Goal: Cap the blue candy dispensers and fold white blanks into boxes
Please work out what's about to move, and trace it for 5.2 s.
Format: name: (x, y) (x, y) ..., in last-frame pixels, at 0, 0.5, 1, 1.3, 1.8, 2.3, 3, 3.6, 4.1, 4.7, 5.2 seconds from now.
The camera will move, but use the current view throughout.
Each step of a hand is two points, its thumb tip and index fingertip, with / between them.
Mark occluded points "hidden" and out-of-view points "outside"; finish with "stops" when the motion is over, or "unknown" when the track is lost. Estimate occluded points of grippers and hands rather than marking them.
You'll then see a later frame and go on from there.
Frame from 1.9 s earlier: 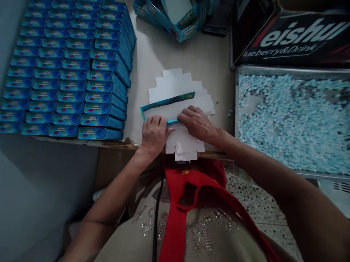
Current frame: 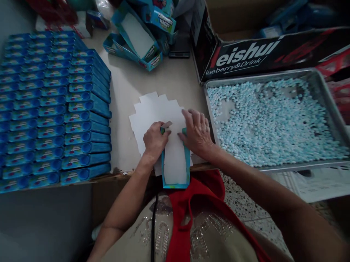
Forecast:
blue and white cardboard box blank: (176, 154) (176, 166) (176, 167) (178, 165) (176, 166) (175, 167) (159, 137) (158, 140) (166, 123) (114, 34) (126, 37)
left hand: (167, 132)/(165, 126) (165, 142)/(170, 139) (162, 136)/(168, 137) (166, 135)/(162, 129) (167, 139)/(165, 136) (164, 135)/(164, 136) (174, 149)/(172, 146) (166, 150)/(169, 148) (150, 145)/(144, 138) (153, 116)/(143, 102) (151, 113)/(141, 97)
right hand: (181, 132)/(180, 117) (183, 140)/(179, 138) (184, 141)/(176, 135) (182, 137)/(176, 127) (182, 139)/(174, 133) (174, 133)/(173, 135) (190, 130)/(185, 117) (177, 148)/(173, 146) (184, 129)/(178, 133) (117, 47)/(110, 37) (172, 107)/(170, 97)

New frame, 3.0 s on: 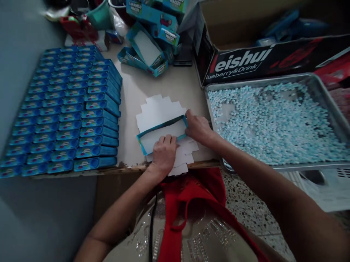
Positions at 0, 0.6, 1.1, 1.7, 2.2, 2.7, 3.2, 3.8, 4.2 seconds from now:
blue and white cardboard box blank: (162, 134) (161, 137) (170, 120) (129, 45) (138, 47) stops
blue and white cardboard box blank: (162, 114) (162, 114) (162, 114) (162, 114) (162, 114) (170, 125) (173, 151) (178, 160) (179, 158)
left hand: (177, 145)/(175, 142) (169, 146)/(172, 144) (154, 138)/(149, 131) (158, 115)/(150, 102) (156, 112)/(148, 98) (140, 80)/(133, 68) (139, 117)/(146, 112) (160, 139)/(161, 126) (165, 129)/(163, 125)
right hand: (192, 127)/(188, 116) (179, 144)/(176, 142) (186, 126)/(181, 129) (130, 55)/(125, 47) (176, 107)/(174, 98) (184, 105)/(181, 98) (187, 124)/(182, 112) (186, 133)/(181, 126) (184, 127)/(177, 125)

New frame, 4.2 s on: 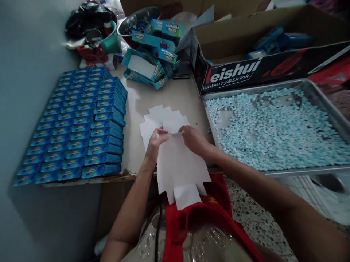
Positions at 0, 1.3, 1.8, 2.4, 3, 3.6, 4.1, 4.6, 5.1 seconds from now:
blue and white cardboard box blank: (181, 164) (182, 162) (182, 163) (181, 142) (167, 141) (165, 145) (168, 149) (169, 146) (178, 149)
left hand: (166, 136)/(164, 133) (168, 135)/(170, 134) (164, 131)/(167, 131) (179, 167)/(175, 158) (175, 145)/(172, 153) (175, 158)/(172, 155) (174, 164)/(169, 161) (170, 162)/(174, 162) (166, 141)/(166, 147)

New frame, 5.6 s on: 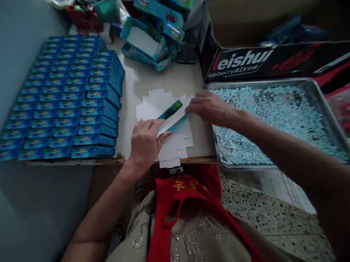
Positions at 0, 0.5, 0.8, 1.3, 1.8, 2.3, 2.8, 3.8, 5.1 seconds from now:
blue and white cardboard box blank: (170, 121) (166, 130) (166, 127) (164, 130) (170, 133) (176, 148) (183, 150) (182, 153) (183, 155)
left hand: (172, 136)/(168, 128) (161, 136)/(157, 141) (160, 135)/(157, 135) (160, 141)/(157, 143) (174, 140)/(167, 136) (168, 129)/(171, 115) (169, 135)/(175, 127) (168, 136)/(169, 122) (175, 128)/(176, 129)
right hand: (194, 110)/(187, 116) (178, 131)/(173, 129) (176, 140)/(172, 139) (166, 139)/(169, 137) (179, 145)/(177, 147) (186, 140)/(183, 143) (193, 132)/(187, 126) (191, 128)/(187, 119) (185, 128)/(183, 127)

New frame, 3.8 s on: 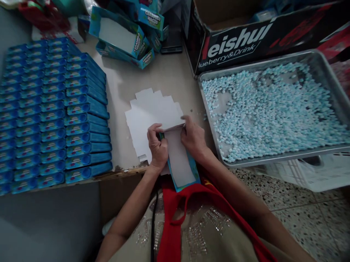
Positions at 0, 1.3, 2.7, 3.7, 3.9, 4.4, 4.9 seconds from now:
blue and white cardboard box blank: (180, 158) (182, 158) (177, 138) outside (107, 15) stops
blue and white cardboard box blank: (152, 114) (152, 114) (152, 114) (152, 114) (152, 114) (167, 149) (171, 158)
left hand: (162, 142)/(161, 129) (169, 131)/(170, 133) (174, 151)/(164, 142) (142, 108)/(134, 95) (134, 96)/(130, 94) (120, 104)/(129, 101) (153, 133)/(157, 122)
right hand: (186, 129)/(181, 120) (179, 130)/(178, 129) (180, 135)/(179, 129) outside (150, 76)/(150, 63) (179, 111)/(175, 95) (176, 121)/(172, 118)

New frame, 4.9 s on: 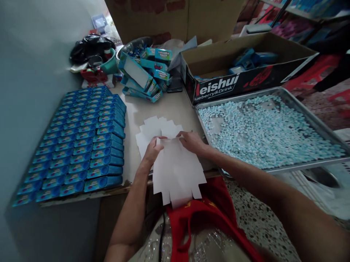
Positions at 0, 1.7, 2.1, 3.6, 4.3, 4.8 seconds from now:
blue and white cardboard box blank: (178, 169) (177, 159) (165, 152) (164, 149) (180, 151) (169, 130)
left hand: (163, 146)/(166, 139) (167, 137)/(165, 134) (165, 141)/(159, 134) (175, 158)/(169, 157) (164, 151)/(165, 155) (165, 134)/(165, 131)
right hand: (182, 138)/(178, 136) (168, 135)/(169, 134) (177, 131)/(174, 126) (178, 154)/(180, 152) (194, 152)/(182, 157) (185, 130)/(178, 135)

